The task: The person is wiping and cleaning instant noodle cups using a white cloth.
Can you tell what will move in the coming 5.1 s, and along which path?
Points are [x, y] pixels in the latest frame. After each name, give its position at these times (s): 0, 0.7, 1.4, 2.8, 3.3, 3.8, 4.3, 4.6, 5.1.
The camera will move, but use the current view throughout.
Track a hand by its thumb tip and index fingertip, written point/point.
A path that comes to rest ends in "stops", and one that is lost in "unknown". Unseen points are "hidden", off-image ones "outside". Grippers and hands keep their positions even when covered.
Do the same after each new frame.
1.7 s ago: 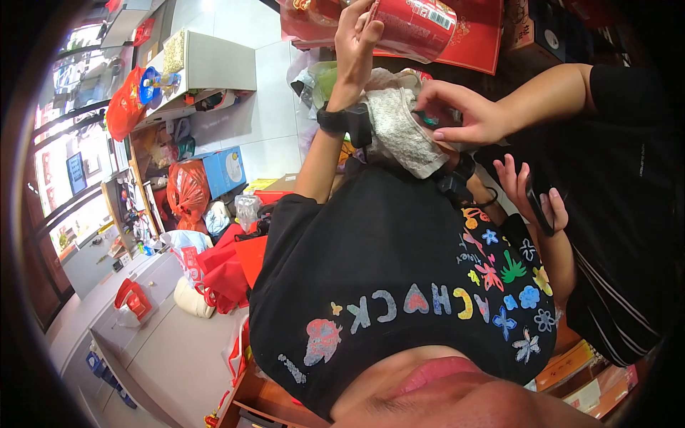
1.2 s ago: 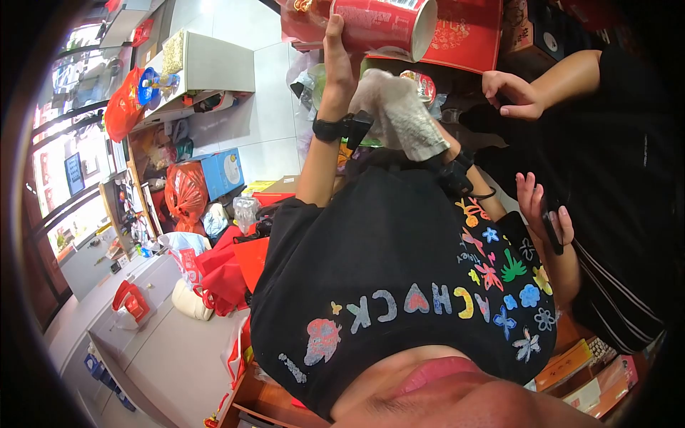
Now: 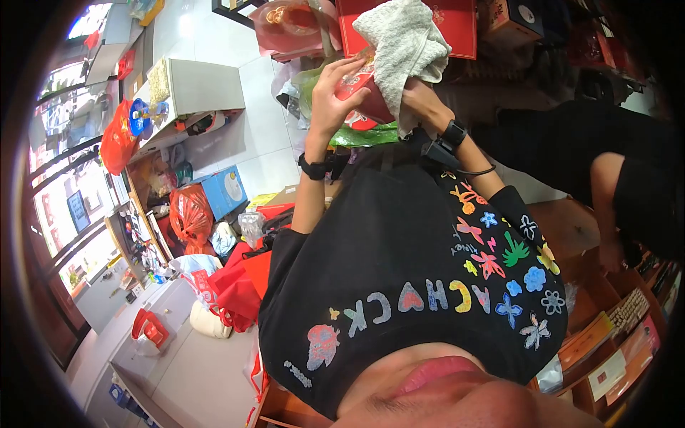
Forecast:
white cloth: [405, 45] [410, 72] [457, 57] [448, 59] [438, 42] [430, 49] [389, 36] [425, 77] [410, 103]
red instant noodle cup: [366, 90] [376, 90] [407, 43] [402, 28] [385, 55] [366, 74] [382, 100] [371, 84] [352, 68]
left hand: [369, 92]/[360, 62] [365, 71]/[364, 62] [396, 86]/[368, 60] [449, 121]/[440, 99] [364, 91]/[348, 65] [381, 98]/[321, 49] [390, 138]/[347, 55] [376, 125]/[320, 58] [377, 96]/[304, 62]
right hand: [393, 94]/[382, 80] [395, 77]/[383, 66] [439, 48]/[429, 33] [423, 51]/[417, 35] [418, 59]/[412, 42] [415, 85]/[407, 69] [398, 63]/[385, 58] [407, 63]/[380, 67] [388, 103]/[391, 74]

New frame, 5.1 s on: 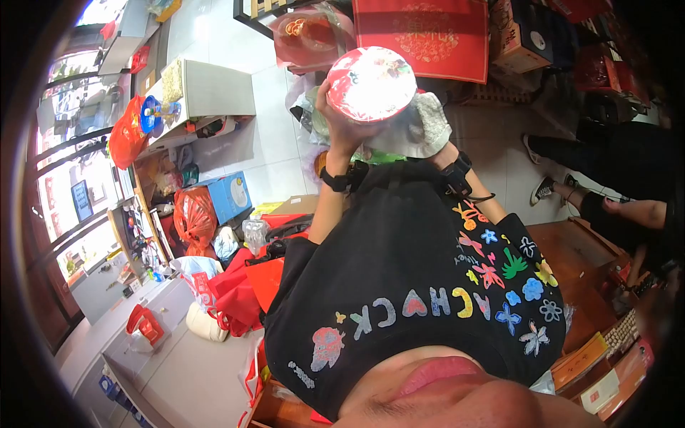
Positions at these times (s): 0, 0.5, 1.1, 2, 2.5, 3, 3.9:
white cloth: [422, 126] [431, 70] [405, 79] [439, 111] [439, 88] [422, 80] [410, 70]
red instant noodle cup: [370, 90] [385, 96] [365, 98] [399, 131] [395, 95] [378, 97] [367, 98]
left hand: [392, 119]/[326, 81] [405, 133]/[350, 82] [399, 126]/[350, 64] [390, 153]/[395, 93] [364, 87]/[367, 70] [356, 90]/[371, 86] [324, 94]/[346, 83]
right hand: [401, 125]/[406, 98] [419, 101]/[421, 80] [399, 124]/[399, 88] [408, 89]/[387, 78] [424, 87]/[408, 89] [428, 80]/[409, 74] [404, 82]/[388, 78]

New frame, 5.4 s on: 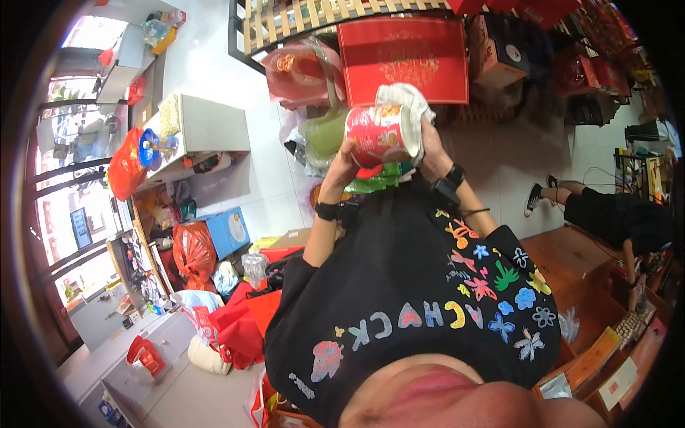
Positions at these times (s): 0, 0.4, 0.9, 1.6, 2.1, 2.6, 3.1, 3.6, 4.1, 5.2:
white cloth: [410, 107] [411, 90] [401, 116] [411, 127] [458, 116] [474, 130] [482, 135] [488, 132] [494, 152] [499, 124]
red instant noodle cup: [380, 134] [371, 121] [357, 105] [385, 135] [319, 126] [323, 113] stops
left hand: [350, 137]/[366, 123] [395, 141]/[350, 96] [388, 133]/[352, 91] [393, 159]/[393, 123] [339, 135]/[305, 107] [341, 114]/[319, 101] [335, 106]/[317, 100] outside outside [289, 19]/outside
right hand: [419, 110]/[401, 106] [403, 129]/[398, 120] [385, 160]/[383, 132] [398, 136]/[399, 122] [472, 113]/[468, 105] [489, 128]/[485, 119] [496, 132]/[492, 124] [502, 132]/[499, 124] [509, 151]/[507, 145] [510, 139]/[506, 129]

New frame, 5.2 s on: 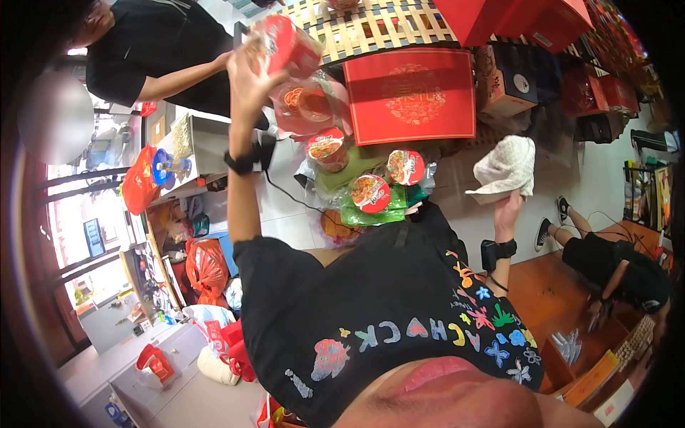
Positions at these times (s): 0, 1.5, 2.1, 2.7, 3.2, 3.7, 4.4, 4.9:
white cloth: [505, 168] [403, 233] [423, 191] [415, 218] [428, 206] [407, 194] [411, 239] [437, 227]
red instant noodle cup: [285, 49] [369, 235] [395, 229] [403, 259] [411, 249] [400, 247] [371, 212] [389, 214]
left hand: [288, 71]/[257, 38] [339, 236]/[328, 205] [356, 234]/[371, 208] [377, 227]/[393, 221] [410, 263]/[394, 219] [396, 270]/[380, 212] [385, 252]/[335, 198] [394, 244]/[368, 203]
right hand: [515, 185]/[512, 172] [397, 210]/[382, 197] [430, 205]/[413, 196] [421, 256]/[411, 235] [433, 227]/[424, 211] [419, 225]/[410, 215] [403, 221]/[389, 204] [389, 230]/[404, 199]

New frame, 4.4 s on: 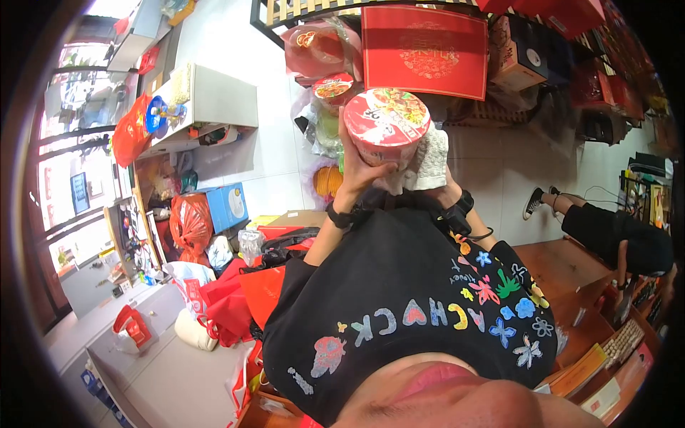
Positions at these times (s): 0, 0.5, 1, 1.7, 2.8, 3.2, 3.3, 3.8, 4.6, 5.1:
white cloth: [426, 160] [458, 142] [452, 118] [446, 115] [438, 105] [422, 101] [407, 107] [416, 145] [447, 121] [443, 116]
red instant noodle cup: [386, 126] [405, 132] [397, 121] [386, 117] [392, 135] [391, 143] [395, 163] [382, 165] [397, 130] [389, 119]
left hand: [398, 169]/[348, 112] [407, 166]/[384, 118] [383, 130]/[362, 94] [360, 127]/[369, 105] [389, 132]/[388, 105] [384, 126]/[390, 112] [390, 139]/[395, 124] [357, 132]/[375, 133] [362, 112]/[387, 110] [364, 113]/[379, 107]
right hand: [420, 136]/[404, 124] [406, 141]/[425, 109] [435, 138]/[430, 117] [432, 135]/[433, 115] [431, 113]/[425, 108] [421, 127]/[416, 114] [413, 132]/[403, 123] [414, 147]/[400, 142] [434, 149]/[420, 131] [439, 122]/[440, 108]

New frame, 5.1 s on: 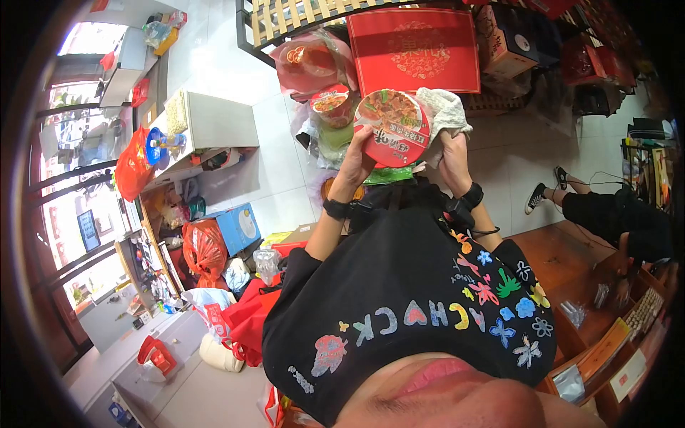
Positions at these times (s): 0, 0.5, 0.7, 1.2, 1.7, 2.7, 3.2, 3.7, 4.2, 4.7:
white cloth: [443, 118] [418, 109] [407, 124] [434, 109] [433, 121] [436, 119] [426, 118] [476, 135] [492, 164] [494, 182]
red instant noodle cup: [392, 128] [382, 142] [368, 142] [384, 129] [401, 136] [390, 113] [372, 115] [262, 30] outside outside
left hand: [367, 126]/[380, 117] [367, 120]/[378, 111] [356, 123]/[377, 116] [355, 123]/[365, 115] [372, 124]/[386, 124] [359, 117]/[391, 116] [342, 119]/[374, 109] [232, 46]/[254, 27] outside outside
right hand: [440, 124]/[439, 110] [404, 151]/[408, 124] [399, 166]/[400, 132] [436, 138]/[437, 119] [440, 125]/[420, 118] [410, 142]/[410, 131] [414, 143]/[415, 126] [488, 147]/[488, 134] [505, 173]/[507, 161] [507, 190]/[509, 180]

